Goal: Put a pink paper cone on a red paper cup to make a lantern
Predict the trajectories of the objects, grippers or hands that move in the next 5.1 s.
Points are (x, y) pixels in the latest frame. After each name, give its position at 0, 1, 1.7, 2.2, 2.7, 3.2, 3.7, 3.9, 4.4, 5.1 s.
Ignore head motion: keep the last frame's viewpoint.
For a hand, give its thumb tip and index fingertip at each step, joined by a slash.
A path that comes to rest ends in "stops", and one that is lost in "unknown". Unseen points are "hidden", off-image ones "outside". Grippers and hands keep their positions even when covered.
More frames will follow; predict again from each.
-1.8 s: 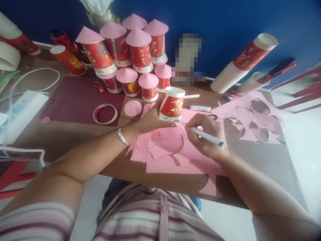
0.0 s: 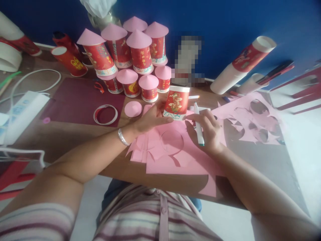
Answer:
white marker with green end: (198, 125) (201, 143) (199, 139) (196, 141) (198, 140) (197, 139) (197, 140) stops
left hand: (176, 121)/(178, 100) (179, 124)/(181, 107) (178, 125)/(181, 108) stops
right hand: (189, 122)/(185, 119) (187, 130)/(182, 125) (187, 128)/(189, 130) (186, 130)/(186, 133) (187, 129)/(187, 132) (187, 129)/(187, 132) (186, 129)/(186, 132) (186, 130)/(185, 131) (186, 130)/(185, 131) (186, 132)/(184, 134)

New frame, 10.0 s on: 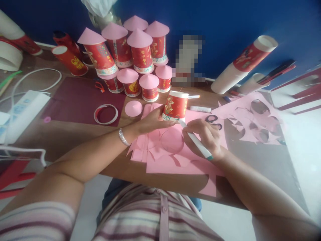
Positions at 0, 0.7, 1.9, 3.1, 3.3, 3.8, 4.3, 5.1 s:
white marker with green end: (196, 140) (198, 138) (196, 140) (196, 140) (197, 139) (205, 82) (196, 77) (206, 141)
right hand: (187, 129)/(185, 132) (189, 127)/(187, 130) (188, 129)/(186, 131) (188, 129)/(186, 133) (187, 129)/(185, 131) (201, 84)/(193, 77) (197, 78)/(189, 73) (192, 128)/(189, 123)

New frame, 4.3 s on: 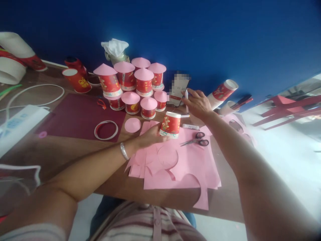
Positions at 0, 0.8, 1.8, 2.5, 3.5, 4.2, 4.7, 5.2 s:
white marker with green end: (187, 101) (197, 156) (192, 155) (192, 154) (195, 157) (193, 155) (195, 153) (192, 157)
left hand: (173, 138)/(173, 131) (172, 137)/(174, 127) (175, 141)/(173, 129) (175, 142)/(173, 129) stops
right hand: (187, 101)/(181, 97) (186, 145)/(183, 141) (182, 146)/(182, 146) (181, 145)/(181, 145) (182, 148)/(182, 148) (181, 147)/(181, 148) (184, 144)/(183, 146) (181, 148)/(180, 148)

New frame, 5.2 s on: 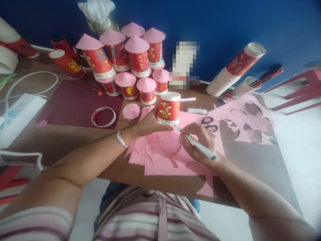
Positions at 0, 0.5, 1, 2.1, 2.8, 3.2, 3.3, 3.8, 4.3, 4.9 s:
red paper cup with gold print: (169, 108) (169, 109) (170, 109) (168, 107) (178, 108) (175, 108) (173, 108) stops
white marker with green end: (196, 143) (193, 143) (195, 143) (195, 129) (193, 131) (188, 131) (195, 133) (197, 139) (192, 141) (191, 142)
left hand: (178, 129)/(173, 112) (178, 129)/(173, 111) (178, 130)/(176, 108) (172, 126)/(176, 111) (177, 124)/(180, 110) (178, 127)/(178, 108) (177, 126)/(177, 106) (178, 125)/(175, 112) (178, 127)/(178, 112) (177, 128)/(177, 114)
right hand: (182, 133)/(182, 134) (182, 134)/(181, 135) (183, 133)/(181, 134) (187, 124)/(185, 123) (187, 124)/(184, 125) (185, 127)/(180, 124) (187, 128)/(182, 122) (185, 130)/(185, 129) (182, 133)/(182, 134) (182, 133)/(180, 133)

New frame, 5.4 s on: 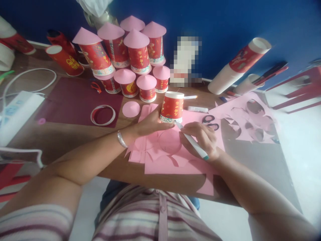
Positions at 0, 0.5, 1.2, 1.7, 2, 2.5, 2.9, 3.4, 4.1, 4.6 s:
white marker with green end: (192, 141) (192, 141) (197, 139) (198, 137) (199, 139) stops
left hand: (178, 126)/(178, 113) (177, 126)/(177, 112) (179, 127)/(178, 106) (181, 130)/(179, 107) (179, 128)/(178, 104) (179, 128)/(179, 104) (179, 128)/(179, 101) (178, 128)/(178, 103) (177, 130)/(175, 105) (180, 129)/(179, 106)
right hand: (181, 132)/(182, 133) (182, 132)/(182, 133) (185, 131)/(185, 133) stops

